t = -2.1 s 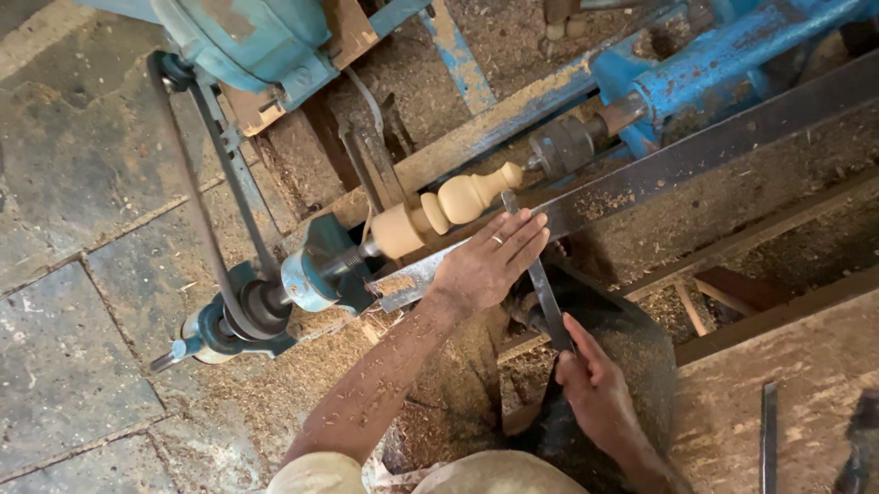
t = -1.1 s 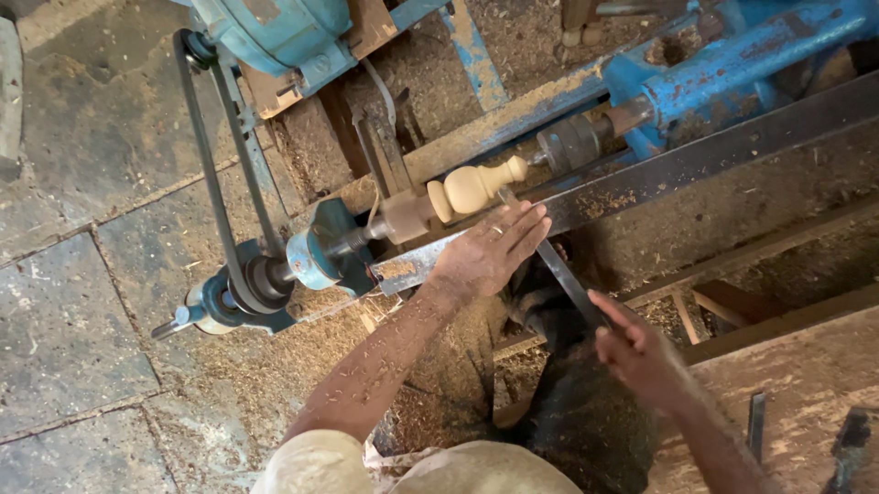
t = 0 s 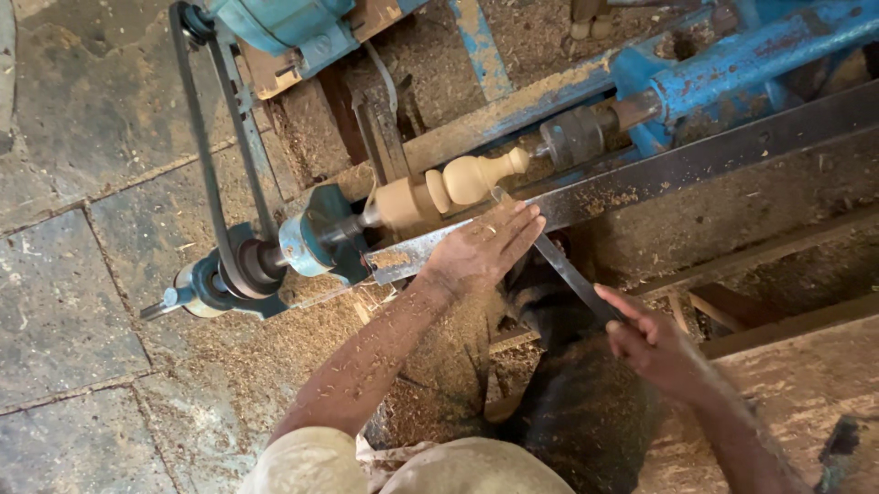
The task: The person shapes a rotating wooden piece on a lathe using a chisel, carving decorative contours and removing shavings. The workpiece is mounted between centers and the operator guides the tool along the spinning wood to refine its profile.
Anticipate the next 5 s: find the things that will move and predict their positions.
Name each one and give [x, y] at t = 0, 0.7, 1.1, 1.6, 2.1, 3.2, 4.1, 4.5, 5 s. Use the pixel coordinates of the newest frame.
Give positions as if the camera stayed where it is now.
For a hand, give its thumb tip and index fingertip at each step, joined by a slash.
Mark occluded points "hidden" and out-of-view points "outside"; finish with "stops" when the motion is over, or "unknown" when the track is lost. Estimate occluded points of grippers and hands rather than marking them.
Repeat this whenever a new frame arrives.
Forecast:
long dark steel gouge: [563, 266] [562, 270] [561, 270] [560, 274] [550, 273] [516, 282] [529, 276] [549, 269] [562, 251]
right hand: [609, 329]/[604, 287] [602, 332]/[598, 291] [599, 331]/[595, 289] [595, 332]/[592, 292] [576, 336]/[573, 293] [518, 351]/[533, 311] [541, 347]/[553, 305] [579, 332]/[578, 290] [615, 307]/[604, 270]

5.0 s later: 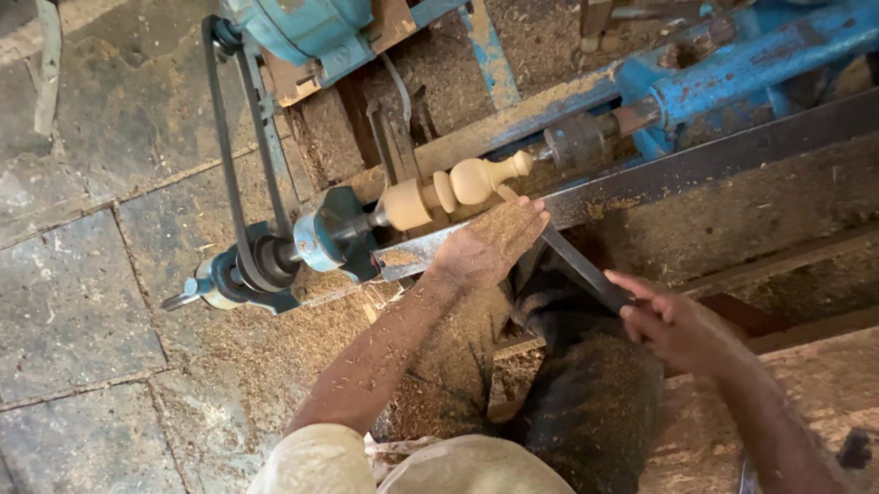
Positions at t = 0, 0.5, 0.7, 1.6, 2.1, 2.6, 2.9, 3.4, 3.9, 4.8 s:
long dark steel gouge: [571, 255] [574, 254] [569, 254] [565, 267] [552, 276] [526, 283] [517, 280] [608, 303] [645, 430] [636, 418]
flat steel skew chisel: [746, 476] [746, 476] [746, 476] [746, 476] [746, 476] [746, 476] [746, 476] [746, 476] [746, 476] [532, 251]
left hand: [511, 246]/[542, 213] [510, 248]/[539, 214] [509, 246]/[538, 213] [514, 246]/[539, 215] [512, 244]/[537, 213] [508, 243]/[532, 216] [508, 246]/[532, 217] [502, 206]/[520, 177] [485, 167]/[481, 159] [495, 260]/[533, 231]
right hand: [623, 312]/[613, 276] [622, 314]/[612, 276] [619, 316]/[611, 277] [602, 324]/[600, 283] [580, 331]/[586, 292] [541, 342]/[554, 303] [524, 341]/[538, 303] [624, 371]/[635, 335] [626, 470]/[638, 452] [554, 296]/[549, 289]

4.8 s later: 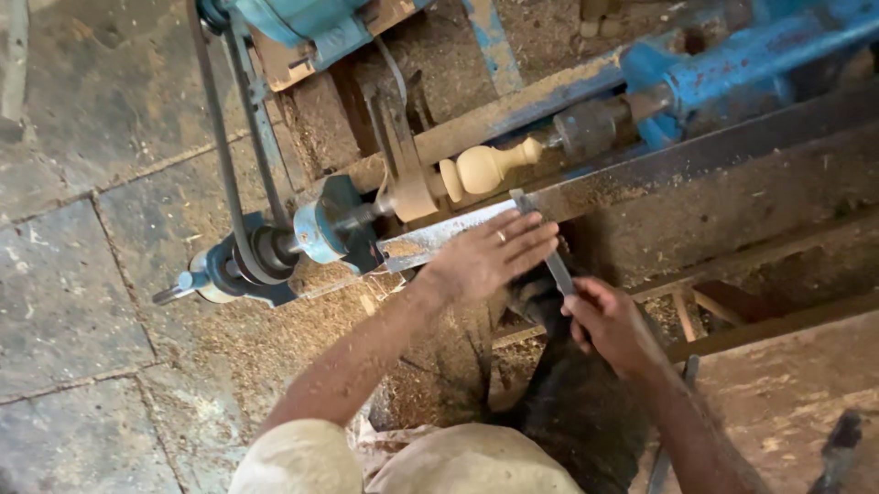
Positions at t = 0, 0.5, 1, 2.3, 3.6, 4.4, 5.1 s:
flat steel skew chisel: [554, 261] [539, 214] [549, 205] [554, 191] [546, 211] [512, 241] [482, 248]
left hand: [513, 268]/[554, 240] [513, 261]/[548, 224] [514, 261]/[554, 223] [514, 271]/[548, 220] [515, 259]/[540, 220] [521, 251]/[528, 222] [518, 246]/[520, 228]
right hand: [570, 303]/[563, 294] [577, 289]/[571, 256] [580, 285]/[575, 253] [591, 261]/[577, 233] [572, 279]/[567, 249] [539, 293]/[543, 264] [510, 302]/[520, 274]

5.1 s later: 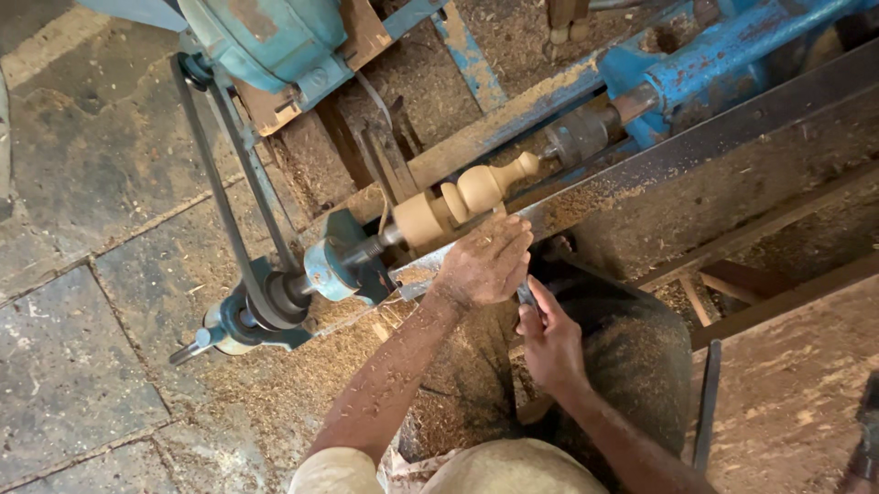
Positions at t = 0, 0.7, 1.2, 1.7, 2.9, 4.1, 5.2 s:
flat steel skew chisel: [521, 283] [528, 278] [558, 239] [555, 234] [546, 253] [527, 282] [580, 269]
left hand: [525, 254]/[525, 236] [534, 258]/[531, 243] [527, 269]/[541, 222] [525, 264]/[541, 218] [529, 261]/[535, 223] [529, 261]/[527, 233] [490, 363]/[506, 292]
right hand: [524, 308]/[529, 278] [537, 310]/[540, 276] [587, 257]/[572, 232] [587, 251]/[572, 229] [567, 278]/[563, 251] [532, 306]/[538, 274] [592, 316]/[590, 298]

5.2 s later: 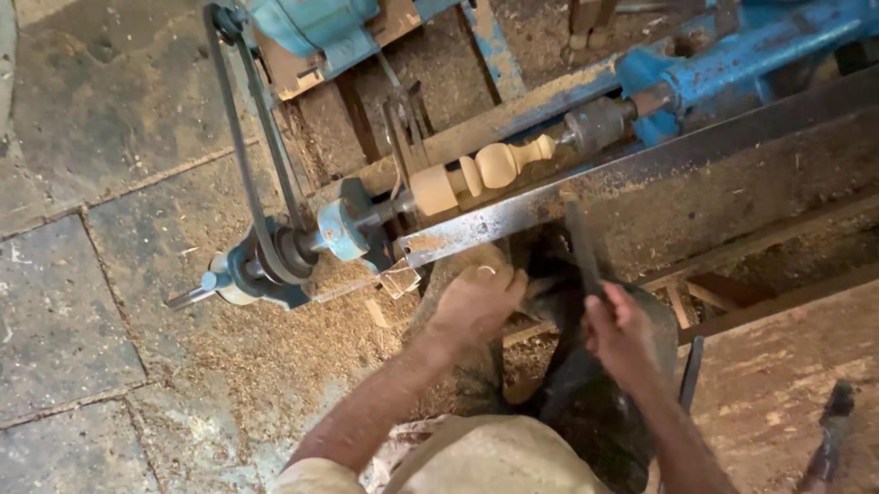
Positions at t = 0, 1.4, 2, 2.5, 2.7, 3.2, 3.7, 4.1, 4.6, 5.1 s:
flat steel skew chisel: [585, 261] [536, 246] [536, 234] [527, 250] [524, 260] [504, 277] [487, 284] [476, 283] stops
left hand: [492, 342]/[513, 275] [494, 264]/[523, 228] [498, 259]/[522, 217] [510, 259]/[518, 223] [510, 262]/[515, 227] [506, 260]/[503, 232] [498, 256]/[496, 232] [490, 258]/[492, 236] stops
right hand: [592, 306]/[591, 290] [561, 267]/[549, 244] [564, 250]/[548, 229] [548, 271]/[542, 246] [537, 286]/[536, 258] [508, 300]/[510, 270] [482, 302]/[495, 275] [466, 303]/[478, 279] [465, 308]/[472, 291] [476, 307]/[487, 282]

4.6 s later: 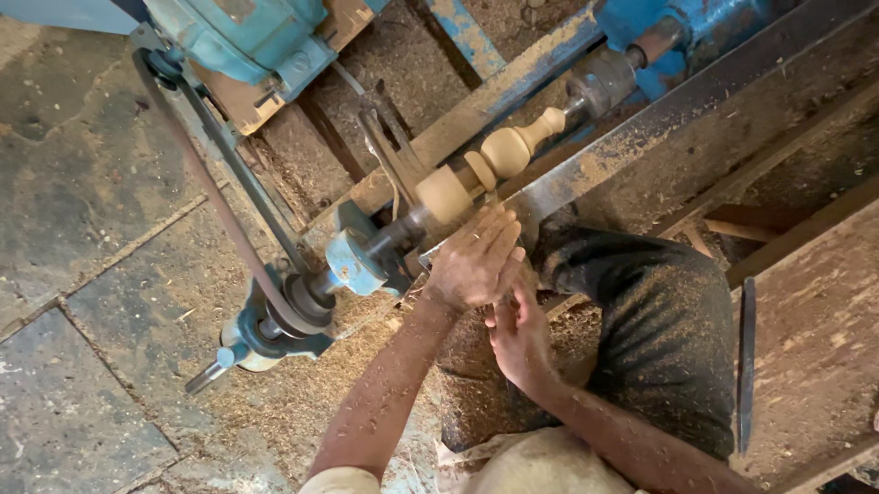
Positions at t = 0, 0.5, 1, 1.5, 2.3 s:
flat steel skew chisel: [507, 274] [513, 270] [523, 263] [534, 255] [542, 232]
left hand: [518, 248]/[513, 224] [522, 246]/[515, 218] [529, 246]/[524, 218] [527, 248]/[527, 210] [527, 250]/[530, 202]
right hand: [501, 300]/[501, 280] [512, 297]/[515, 267] [528, 291]/[526, 259] [543, 280]/[538, 248] [565, 255]/[548, 225]

